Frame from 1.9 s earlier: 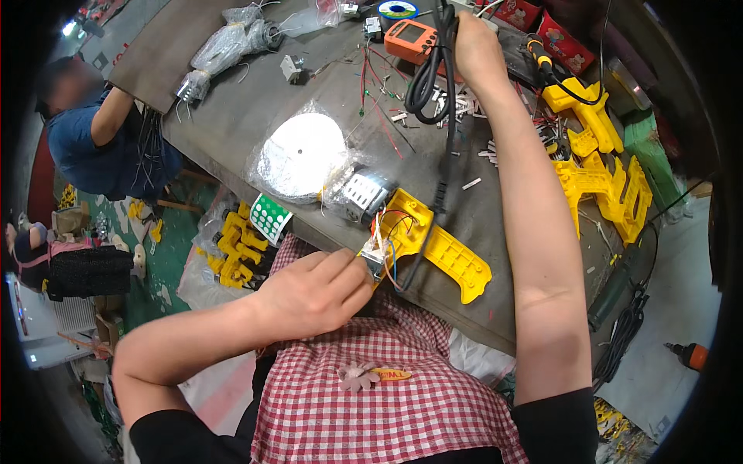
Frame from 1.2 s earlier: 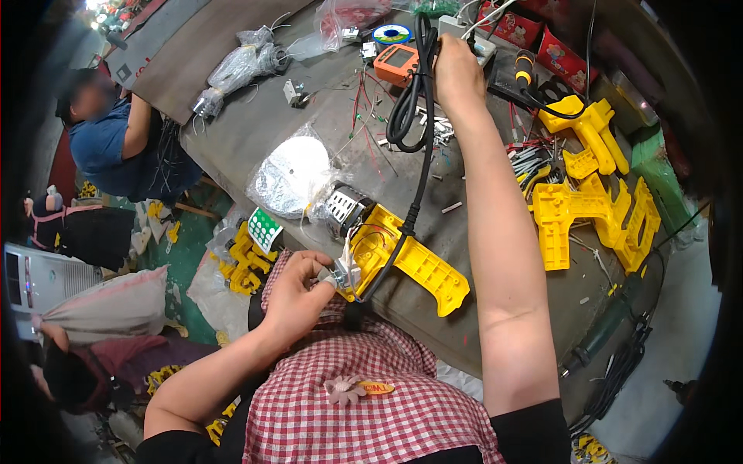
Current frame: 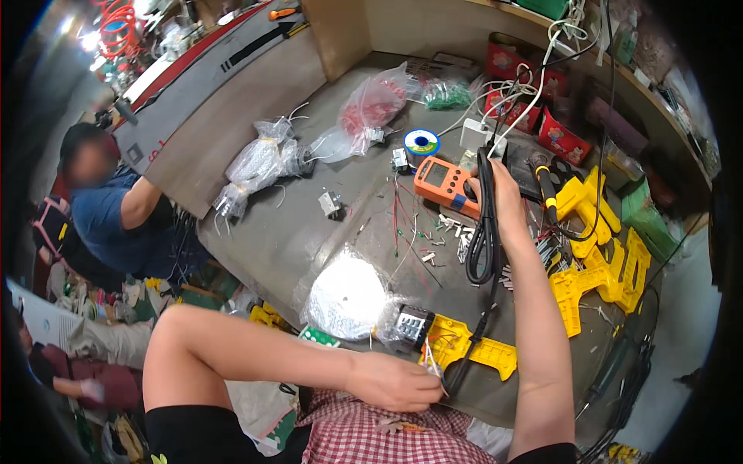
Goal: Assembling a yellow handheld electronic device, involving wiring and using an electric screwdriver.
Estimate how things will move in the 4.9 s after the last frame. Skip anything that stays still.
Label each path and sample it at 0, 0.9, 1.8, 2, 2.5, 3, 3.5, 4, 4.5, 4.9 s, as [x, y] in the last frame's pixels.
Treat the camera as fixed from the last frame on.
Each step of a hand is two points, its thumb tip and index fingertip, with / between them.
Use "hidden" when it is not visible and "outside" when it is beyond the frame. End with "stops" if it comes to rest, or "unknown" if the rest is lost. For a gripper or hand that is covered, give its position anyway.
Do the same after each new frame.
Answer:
yellow handheld device with wrapped round metal plate: [427, 332] [432, 330] [441, 323] [446, 324] [446, 325] [437, 331] [440, 334] [435, 331] [429, 330] [429, 330]
bundled black power cord: [484, 226] [567, 367] [585, 349] [581, 345] stops
left hand: [410, 403]/[428, 394] [403, 394]/[412, 393] [431, 388]/[470, 369] [431, 386]/[465, 370] [408, 402]/[430, 384] [398, 395]/[430, 363] [410, 380]/[436, 359] [406, 381]/[433, 359] [407, 385]/[428, 360] [413, 386]/[423, 369]
right hand: [479, 168]/[474, 169] [613, 367]/[624, 343] [519, 376]/[522, 361] [520, 372]/[527, 358] [496, 356]/[497, 348] [497, 360]/[498, 351] [492, 351]/[494, 347] [501, 354]/[501, 344] [448, 350]/[454, 340] [444, 371]/[445, 350]

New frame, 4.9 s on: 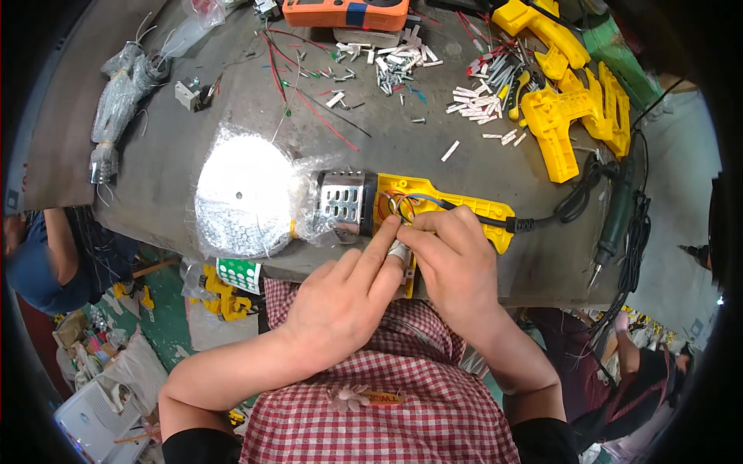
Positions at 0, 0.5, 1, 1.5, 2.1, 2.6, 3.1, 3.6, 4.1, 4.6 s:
yellow handheld device with wrapped round metal plate: [370, 204] [371, 196] [371, 208] [374, 200] [374, 200] [374, 200] [374, 200] [375, 205] [333, 196] [331, 180]
yellow plastic housing cover: [596, 107] [596, 107] [596, 107] [605, 97] [633, 77] [498, 128] [562, 237] [423, 226] [425, 228] [430, 215]
left hand: [382, 288]/[387, 262] [364, 289]/[374, 258] [355, 296]/[362, 266] [371, 290]/[383, 261] [371, 296]/[383, 264] [373, 289]/[386, 254] [391, 306]/[380, 214] [367, 328]/[389, 269] [437, 251]/[454, 177] [429, 242]/[414, 179]
right hand: [418, 256]/[409, 225] [417, 225]/[415, 183] [605, 115]/[597, 93] [624, 121]/[623, 112] [626, 109]/[634, 86] [524, 163]/[540, 119] [504, 249]/[510, 174] [451, 233]/[455, 181] [433, 229]/[445, 200] [440, 189]/[450, 173]

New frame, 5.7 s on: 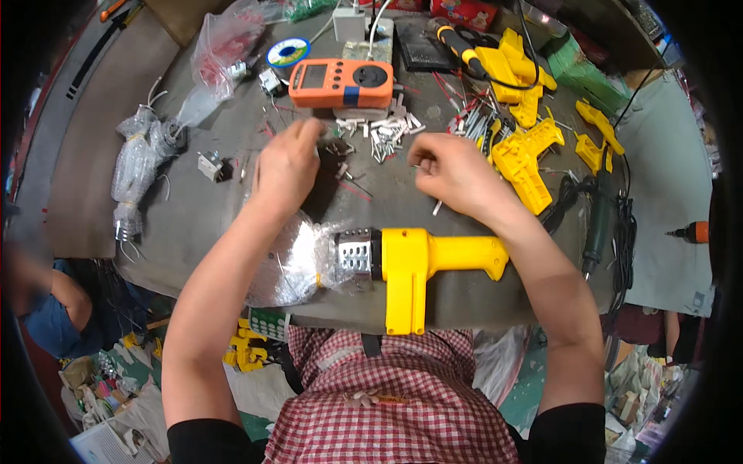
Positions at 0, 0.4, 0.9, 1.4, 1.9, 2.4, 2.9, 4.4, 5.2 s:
yellow handheld device with wrapped round metal plate: [376, 254] [376, 254] [376, 254] [376, 254] [376, 254] [376, 254] [376, 254] [386, 268] [380, 243]
thin metal pin: hidden hidden hidden hidden hidden hidden hidden [442, 284] [429, 268]
left hand: [303, 152]/[316, 131] [380, 332]/[393, 306] [386, 351]/[398, 337] [418, 299]/[417, 233] [338, 166]/[350, 147] [429, 216]/[451, 193] [473, 245]/[495, 220] [432, 223]/[445, 195] [405, 251]/[412, 214]
right hand: [419, 179]/[419, 168] [424, 335]/[430, 328] [429, 241]/[427, 232] [418, 197]/[409, 186] [400, 159]/[398, 146] [488, 278]/[499, 268] [540, 209]/[543, 201] [461, 301]/[464, 286] [466, 268]/[470, 227]

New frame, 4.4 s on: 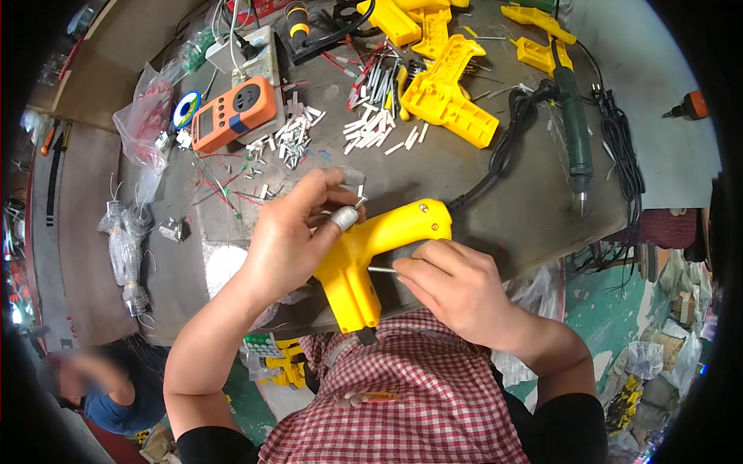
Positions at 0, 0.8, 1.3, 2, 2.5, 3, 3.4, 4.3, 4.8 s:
yellow handheld device with wrapped round metal plate: [319, 273] [312, 249] [314, 261] [320, 255] [299, 256] [289, 258] [304, 256] [318, 262] [289, 255]
yellow plastic housing cover: [352, 255] [349, 260] [353, 255] [362, 255] [366, 306] [391, 236] [343, 253] [350, 252] [381, 235]
thin metal pin: [382, 270] [359, 260] [359, 260] [359, 260] [359, 260] [359, 260] [359, 260] [359, 260] hidden
left hand: [348, 212]/[350, 179] [337, 248]/[329, 210] [340, 274]/[311, 227] [339, 260]/[312, 228] [401, 259]/[388, 175] [390, 255]/[392, 203] [337, 271]/[312, 211] [343, 282]/[307, 222] [376, 260]/[385, 203]
right hand: [413, 281]/[409, 266] [412, 243]/[394, 200] [429, 257]/[399, 163] [399, 258]/[374, 212] [403, 245]/[394, 211] [528, 162]/[531, 138] [398, 248]/[380, 206] [390, 252]/[385, 216] [482, 183]/[480, 152]

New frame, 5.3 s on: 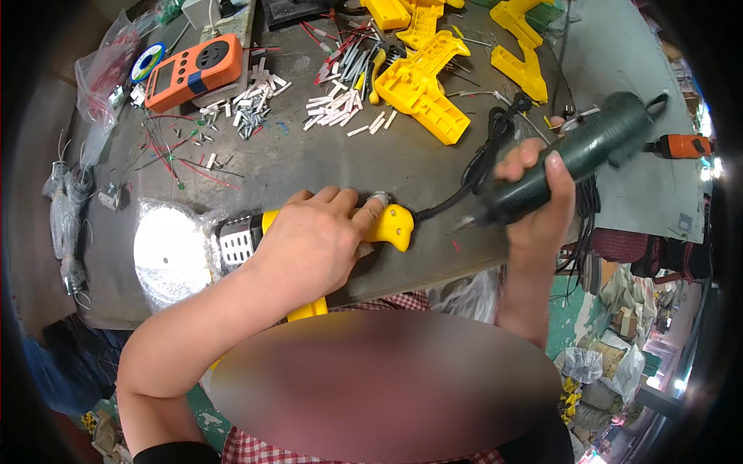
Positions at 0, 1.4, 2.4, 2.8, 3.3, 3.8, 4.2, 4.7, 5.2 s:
yellow handheld device with wrapped round metal plate: [258, 235] [280, 237] [295, 196] [312, 195] [263, 225] [272, 212] [268, 217] [308, 233] [301, 219]
yellow plastic housing cover: [366, 230] [306, 227] [357, 255] [372, 261] [331, 233] [339, 226] [335, 228] [357, 229] [345, 220]
dark green electric screwdriver: [569, 160] [538, 298] [514, 340] [450, 379] [443, 378] [374, 386] [335, 405] [495, 408] [576, 242]
left hand: [354, 250]/[375, 201] [373, 245]/[389, 204] [383, 193]/[384, 149] [393, 198]/[380, 149] [299, 230]/[324, 193] [309, 223]/[337, 188] [304, 224]/[328, 184] [323, 252]/[351, 207] [306, 247]/[317, 171]
right hand: [557, 162]/[552, 119] [456, 324]/[472, 211] [360, 338]/[412, 198] [363, 418]/[421, 232] [375, 400]/[439, 226] [351, 409]/[360, 282] [312, 416]/[313, 309] outside/[481, 134] [612, 283]/[582, 177]

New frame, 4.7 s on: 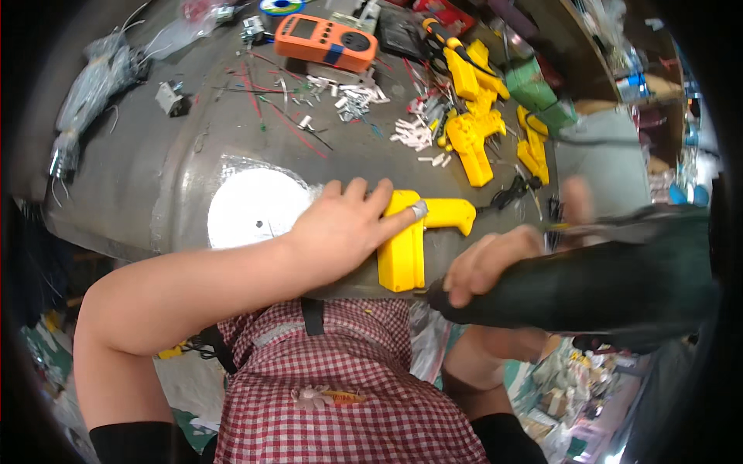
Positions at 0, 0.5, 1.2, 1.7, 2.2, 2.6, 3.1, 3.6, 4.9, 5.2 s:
yellow handheld device with wrapped round metal plate: [360, 220] [362, 206] [346, 180] [353, 220] [363, 220] [361, 221] [366, 220] [363, 222] [353, 224] [338, 242]
yellow plastic housing cover: [406, 230] [396, 220] [380, 200] [380, 237] [393, 238] [392, 237] [398, 233] [394, 237] [386, 239] [372, 253]
dark green electric screwdriver: [575, 282] [559, 270] [527, 273] [517, 253] [507, 242] [502, 234] [499, 230] [489, 227] [493, 226] [481, 226]
left hand: [366, 242]/[408, 210] [358, 231]/[388, 174] [332, 203]/[375, 179] [335, 247]/[379, 185] [345, 250]/[378, 165] [343, 251]/[378, 170] [345, 249]/[386, 172] [346, 251]/[384, 187] [346, 258]/[369, 198] [319, 272]/[340, 207]
right hand: [539, 319]/[557, 174] [584, 291]/[566, 231] [537, 277]/[538, 250] [551, 256]/[540, 227] [540, 236]/[528, 212] [534, 226]/[523, 205] [533, 221]/[522, 204] [524, 219]/[512, 203] [531, 223]/[515, 200] [517, 220]/[498, 195]

